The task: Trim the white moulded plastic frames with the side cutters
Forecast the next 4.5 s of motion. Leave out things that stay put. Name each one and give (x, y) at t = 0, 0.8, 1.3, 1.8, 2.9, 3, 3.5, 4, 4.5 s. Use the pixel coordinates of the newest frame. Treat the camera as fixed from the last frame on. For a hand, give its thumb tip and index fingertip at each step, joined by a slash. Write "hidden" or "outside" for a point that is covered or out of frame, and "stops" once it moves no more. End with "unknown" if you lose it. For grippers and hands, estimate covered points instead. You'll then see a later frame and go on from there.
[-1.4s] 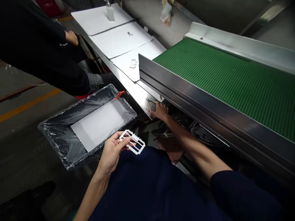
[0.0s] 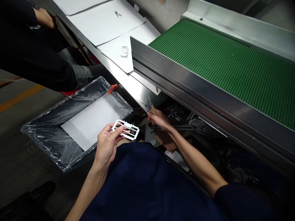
white plastic frame: (125, 130) (128, 130) (128, 129) (130, 131) (130, 131) (130, 129) (130, 124) (117, 105) (115, 102)
side cutters with tan handles: (152, 109) (152, 120) (156, 119) (154, 118) (157, 119) (157, 119) (157, 121) (155, 115) (154, 112)
left hand: (124, 127)/(121, 124) (126, 128)/(123, 125) (126, 127)/(122, 124) (129, 131)/(123, 128) (128, 129)/(124, 128) (129, 127)/(125, 125) (131, 120)/(128, 117) (116, 105)/(110, 103) (113, 101)/(106, 100)
right hand: (148, 113)/(149, 115) (143, 124)/(144, 125) (146, 123)/(149, 123) (143, 122)/(147, 123) (145, 125)/(149, 123) (146, 126)/(150, 124) (144, 129)/(148, 125) (143, 119)/(146, 117) (145, 117)/(147, 115)

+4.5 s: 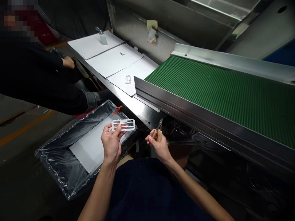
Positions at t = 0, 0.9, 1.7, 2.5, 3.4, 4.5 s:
white plastic frame: (123, 125) (113, 131) (104, 141) (105, 147) (123, 148) (149, 179)
side cutters with tan handles: (158, 131) (141, 116) (132, 121) (137, 126) (142, 131) (164, 171)
left hand: (122, 125)/(116, 124) (111, 131)/(105, 129) (100, 141)/(92, 139) (102, 145)/(92, 144) (110, 148)/(112, 149) (150, 164)/(147, 171)
right hand: (149, 136)/(151, 134) (132, 122)/(135, 121) (122, 128)/(125, 128) (124, 137)/(128, 134) (131, 141)/(135, 138) (180, 179)/(166, 164)

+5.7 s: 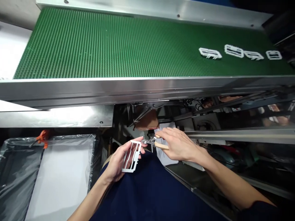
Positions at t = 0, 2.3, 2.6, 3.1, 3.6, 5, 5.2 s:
white plastic frame: (132, 157) (126, 153) (111, 169) (109, 166) (119, 165) (118, 151) (117, 155)
side cutters with tan handles: (155, 142) (229, 45) (150, 132) (155, 121) (156, 116) (135, 138) (134, 140)
white plastic frame: (210, 53) (192, 68) (143, 133) (126, 128) (129, 127) (139, 163) (137, 166)
left hand: (132, 142)/(142, 138) (133, 132)/(134, 125) (119, 136)/(127, 134) (116, 141)/(115, 138) (125, 141)/(123, 141) (132, 151)/(128, 156) (131, 152)/(128, 157)
right hand: (161, 145)/(158, 139) (208, 76)/(213, 59) (154, 143)/(152, 131) (140, 133)/(144, 127) (142, 123)/(146, 121) (134, 154)/(133, 147) (133, 156)/(133, 150)

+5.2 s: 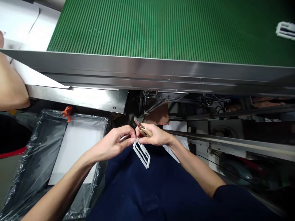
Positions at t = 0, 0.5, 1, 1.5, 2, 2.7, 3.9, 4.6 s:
white plastic frame: (124, 138) (125, 142) (132, 141) (133, 140) (127, 157) (129, 150) (130, 135) (133, 132)
side cutters with tan handles: (142, 128) (153, 139) (157, 143) (157, 141) (165, 131) (158, 131) (160, 125) (163, 123)
white plastic frame: (142, 153) (141, 159) (143, 160) (144, 161) (142, 149) (136, 144) (151, 127) (152, 125)
left hand: (137, 138)/(134, 143) (139, 143)/(136, 148) (144, 142)/(139, 147) (145, 142)/(140, 147) (145, 137)/(148, 134) (136, 127)/(147, 129) (136, 114)/(140, 120) (139, 115)/(138, 111)
right hand: (139, 143)/(140, 137) (155, 145)/(151, 138) (167, 145)/(163, 140) (171, 141)/(173, 142) (170, 136)/(174, 136) (165, 135)/(161, 130) (158, 123)/(151, 129) (160, 120)/(152, 128)

